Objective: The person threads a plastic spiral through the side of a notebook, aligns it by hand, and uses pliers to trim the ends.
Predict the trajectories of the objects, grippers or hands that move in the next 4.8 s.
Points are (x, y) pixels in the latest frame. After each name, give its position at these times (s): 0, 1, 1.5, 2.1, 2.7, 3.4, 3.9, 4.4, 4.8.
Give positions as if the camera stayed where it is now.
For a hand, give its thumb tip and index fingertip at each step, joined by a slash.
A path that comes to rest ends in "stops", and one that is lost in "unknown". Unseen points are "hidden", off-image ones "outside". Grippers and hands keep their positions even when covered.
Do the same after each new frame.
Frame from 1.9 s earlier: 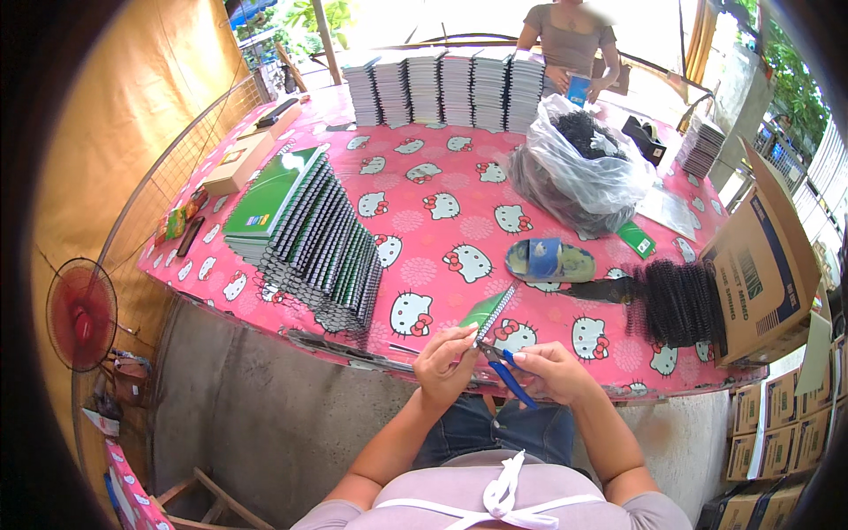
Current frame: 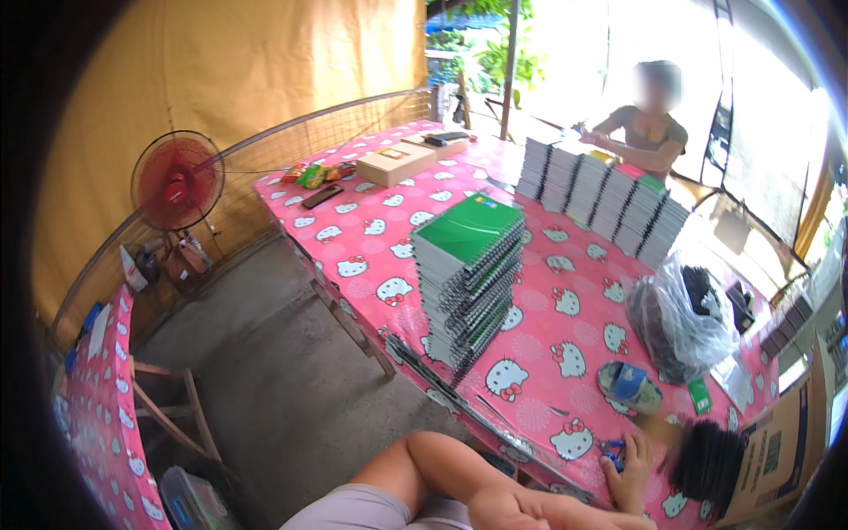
blue-handled pliers: (612, 453) (606, 452) (608, 452) (607, 451) (606, 448) (506, 283) (502, 283) (499, 292) (501, 295)
right hand: (601, 462)/(627, 435) (594, 459)/(622, 438) (595, 460)/(623, 438) (596, 459)/(624, 438) (601, 454)/(619, 434) (498, 300)/(516, 266) (488, 298)/(531, 283) (482, 304)/(528, 303) (484, 308)/(530, 288)

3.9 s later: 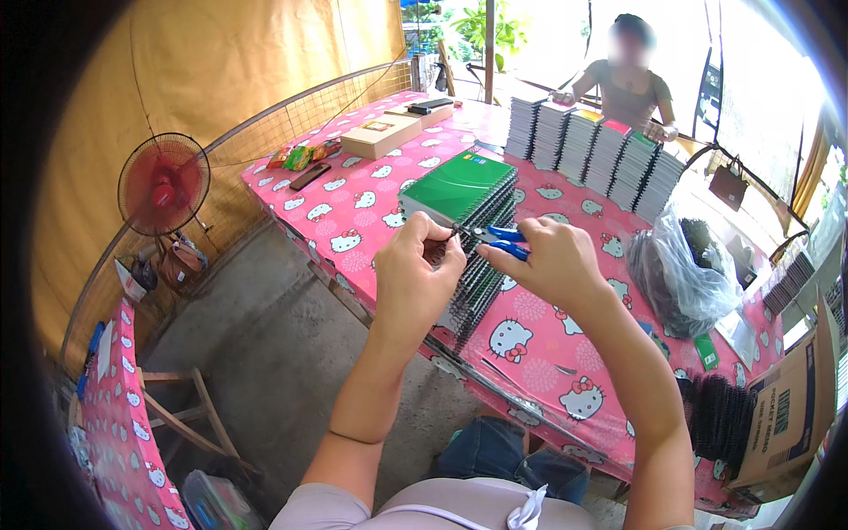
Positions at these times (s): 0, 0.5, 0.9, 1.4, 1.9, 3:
blue-handled pliers: (498, 240) (496, 250) (498, 252) (498, 256) (495, 258) (504, 272)
left hand: (452, 239)/(440, 239) (451, 239)/(437, 243) (460, 247)/(435, 243) (457, 253)/(435, 240) (457, 256)/(439, 246) (457, 270)/(435, 248)
right hand: (485, 256)/(528, 238) (479, 263)/(527, 260) (481, 266)/(528, 244) (482, 268)/(528, 257) (479, 277)/(523, 259) (485, 286)/(525, 257)

